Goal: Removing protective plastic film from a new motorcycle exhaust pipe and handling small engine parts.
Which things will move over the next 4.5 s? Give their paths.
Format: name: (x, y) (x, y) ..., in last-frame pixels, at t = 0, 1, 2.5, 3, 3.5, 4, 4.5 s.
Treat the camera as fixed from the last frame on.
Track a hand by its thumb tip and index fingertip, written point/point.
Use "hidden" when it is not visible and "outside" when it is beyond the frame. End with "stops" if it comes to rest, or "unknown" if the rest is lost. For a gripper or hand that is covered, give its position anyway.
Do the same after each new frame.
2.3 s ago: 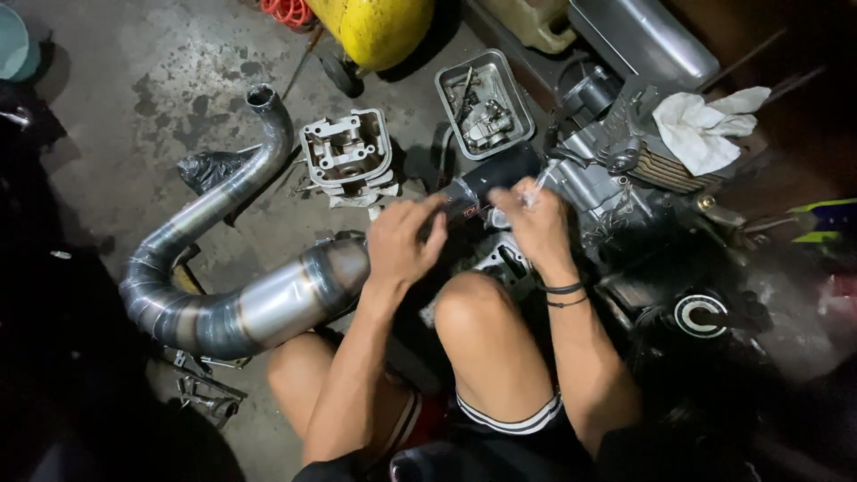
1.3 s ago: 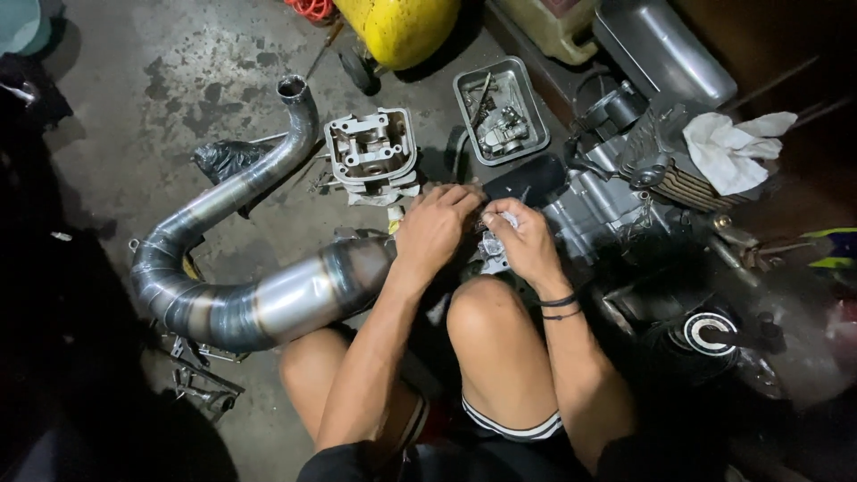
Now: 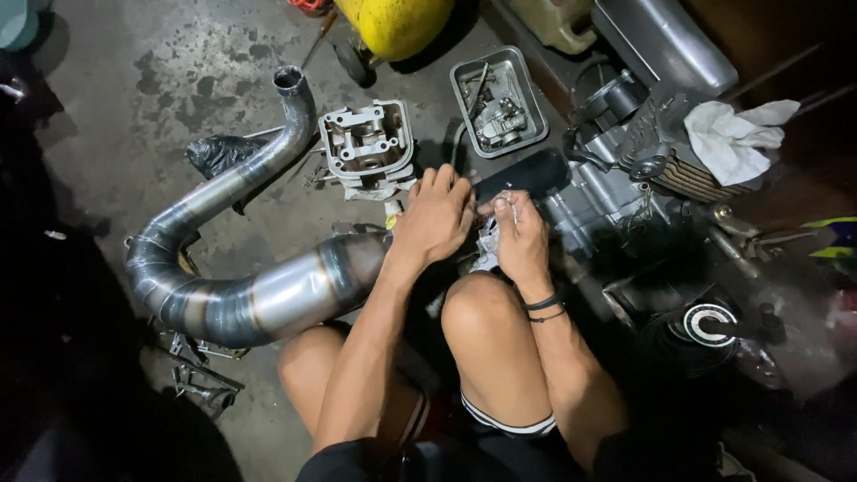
crumpled clear plastic film: (498, 225) (511, 235) (494, 225) (487, 232) (482, 235) (484, 249) (486, 248)
left hand: (473, 207)/(463, 204) (464, 190)/(464, 192) (473, 215)/(465, 212) (469, 220)/(455, 222) (460, 204)/(460, 192) (432, 182)/(436, 154) (430, 181)/(439, 161)
right hand: (504, 201)/(495, 206) (495, 229)/(501, 218) (486, 207)/(483, 203) (468, 229)/(470, 216) (475, 230)/(474, 231) (467, 247)/(465, 243) (481, 257)/(484, 262)

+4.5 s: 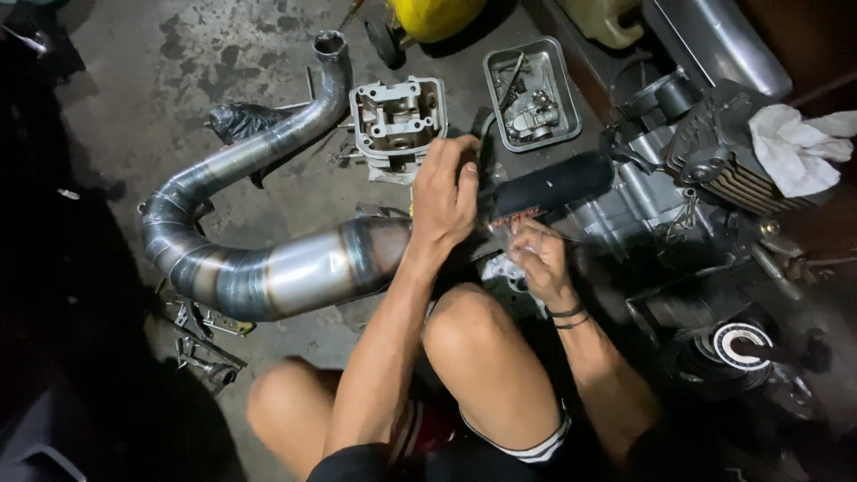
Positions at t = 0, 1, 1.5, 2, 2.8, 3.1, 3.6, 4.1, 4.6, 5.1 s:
steel exhaust pipe with black silencer: (309, 269) (309, 272) (329, 260) (327, 260) (325, 259) (334, 248) stops
crumpled clear plastic film: (517, 244) (529, 230) (520, 215) (508, 201) (494, 247) (522, 230) (528, 242) (570, 247) (571, 284) hidden
black and orange logo sticker: (516, 216) (516, 216) (516, 216) (516, 216) (516, 216) (516, 216) (516, 216) (516, 216) (585, 257) (522, 276)
left hand: (469, 166)/(480, 145) (412, 280)/(408, 259) (446, 214)/(447, 192) (443, 210)/(446, 191) (441, 207)/(447, 189) (445, 191)/(449, 173) (496, 204)/(482, 158) (507, 175)/(504, 170) (558, 284)/(556, 281) (504, 305)/(505, 302)
right hand: (511, 253)/(513, 259) (512, 226)/(519, 228) (498, 203)/(513, 202) (491, 193)/(499, 192) (481, 248)/(479, 243) (515, 244)/(514, 244) (544, 193)/(535, 191) (579, 216)/(575, 206) (575, 255)/(568, 252) (489, 203)/(489, 201)

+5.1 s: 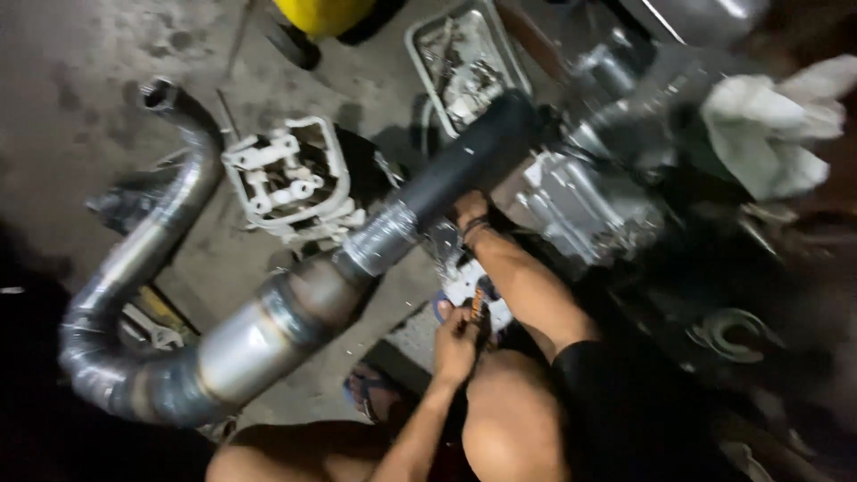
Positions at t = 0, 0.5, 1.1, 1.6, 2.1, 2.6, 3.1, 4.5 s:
steel exhaust pipe with black silencer: (242, 351) (242, 351) (242, 351) (242, 351) (242, 351) (242, 351) (242, 351) (251, 323)
crumpled clear plastic film: hidden hidden (539, 306) (417, 350) (332, 221) (378, 184) (469, 239) (427, 283)
black and orange logo sticker: (477, 304) (473, 291) (467, 296) (304, 388) (201, 254) (204, 276) stops
black and orange logo sticker: hidden hidden (506, 271) (319, 354) (222, 251) (228, 259) stops
left hand: (472, 322)/(472, 320) (483, 308)/(483, 310) (474, 318)/(473, 299) (334, 389)/(330, 367) (213, 276)/(198, 264) (149, 281)/(152, 254) (301, 378)/(296, 366) (364, 255)/(364, 216)
right hand: (445, 201)/(444, 198) (451, 203)/(459, 206) (516, 276)/(515, 262) (372, 352)/(371, 329) (309, 235)/(301, 182) (387, 168)/(378, 144) (424, 247)/(432, 228) (429, 253)/(426, 255)

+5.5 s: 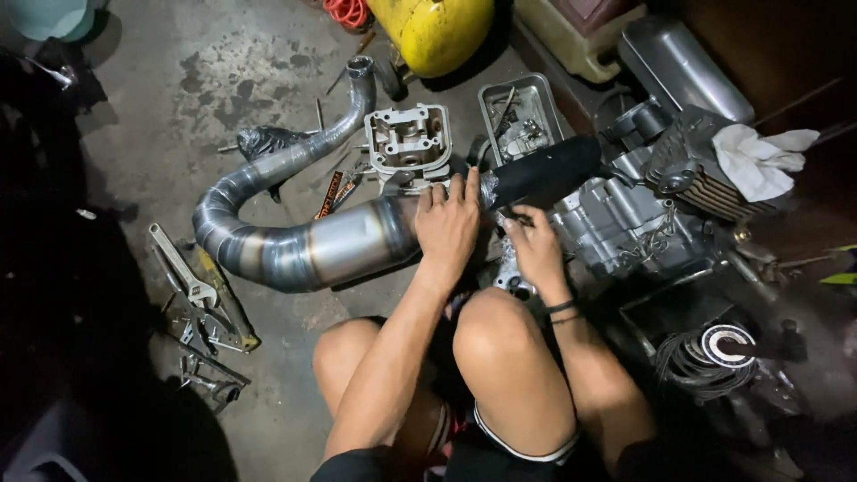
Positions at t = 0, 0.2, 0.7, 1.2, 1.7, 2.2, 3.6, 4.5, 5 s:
crumpled clear plastic film: (514, 230) (504, 237) (522, 140) (523, 229) (507, 205) (511, 192) (507, 179) (527, 166) (520, 187)
left hand: (465, 198)/(471, 169) (463, 193)/(466, 173) (462, 196)/(462, 177) (471, 206)/(466, 179) (446, 220)/(443, 192) (448, 219)/(447, 214) (454, 202)/(453, 180) (494, 204)/(496, 204) (473, 199)/(475, 195)
right hand: (509, 224)/(510, 214) (494, 218)/(493, 220) (504, 161)/(503, 175) (535, 204)/(533, 217) (499, 206)/(493, 188) (499, 183)/(499, 176) (496, 151)/(496, 151) (512, 135)/(511, 136) (509, 202)/(514, 176)

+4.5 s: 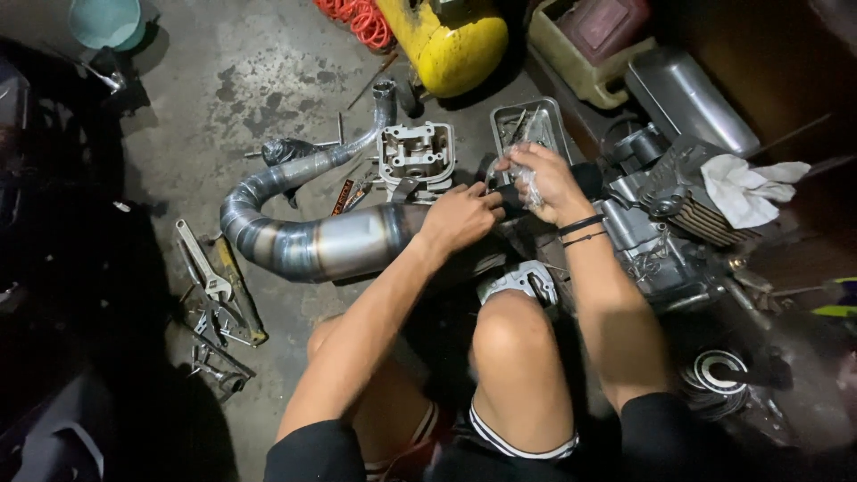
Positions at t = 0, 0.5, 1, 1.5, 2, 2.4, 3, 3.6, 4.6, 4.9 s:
crumpled clear plastic film: (525, 181) (517, 200) (484, 202) (485, 220) (518, 219) (501, 216) (508, 229) (501, 238) (491, 239) (476, 259)
left hand: (493, 215)/(495, 215) (473, 209)/(476, 206) (450, 215)/(456, 214) (456, 214)/(469, 204) (491, 201)/(493, 202) (480, 206)/(473, 202) (469, 204)/(471, 208) (458, 225)/(466, 190) (451, 210)/(458, 191) (451, 210)/(458, 190)
right hand: (511, 151)/(511, 152) (506, 213)/(512, 190) (491, 217)/(491, 208) (484, 230)/(476, 228) (504, 219)/(509, 208) (489, 218)/(495, 204) (495, 216)/(493, 210) (499, 226)/(498, 221) (481, 236)/(482, 234) (483, 232)/(483, 233)

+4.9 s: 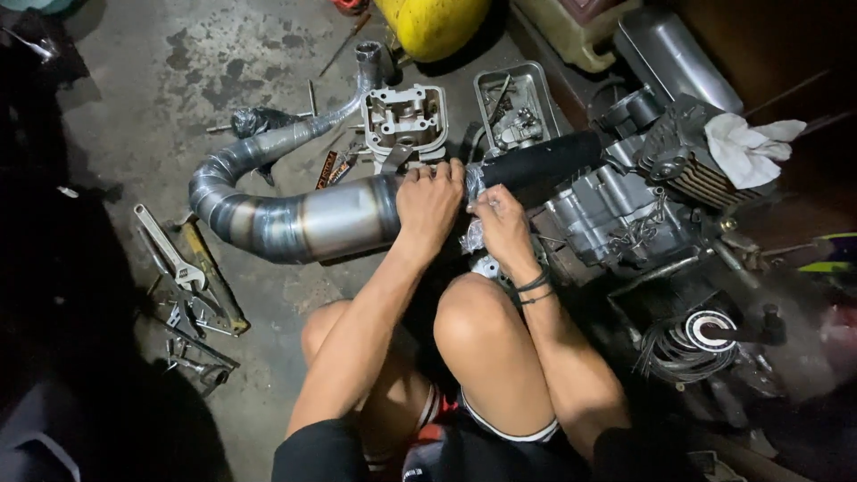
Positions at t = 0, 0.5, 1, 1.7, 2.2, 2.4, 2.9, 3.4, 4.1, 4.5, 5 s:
crumpled clear plastic film: (474, 233) (475, 238) (481, 232) (479, 232) (478, 226) (479, 222) (480, 195) (484, 164) (469, 149) (467, 141) (529, 177)
left hand: (446, 182)/(452, 160) (446, 183)/(454, 160) (437, 184)/(444, 166) (469, 195)/(460, 175) (454, 196)/(450, 178) (448, 191)/(448, 179) (461, 205)/(453, 182) (460, 171)/(451, 171) (455, 161)/(447, 162) (487, 190)/(470, 165) (475, 201)/(470, 203)
right hand: (481, 204)/(481, 204) (467, 206)/(464, 209) (481, 199)/(479, 212) (486, 205)/(484, 223) (482, 189)/(474, 193) (485, 187)/(476, 183) (486, 183)/(481, 186) (479, 154)/(476, 154) (468, 166)/(471, 141) (468, 139)/(467, 137) (501, 174)/(504, 158)

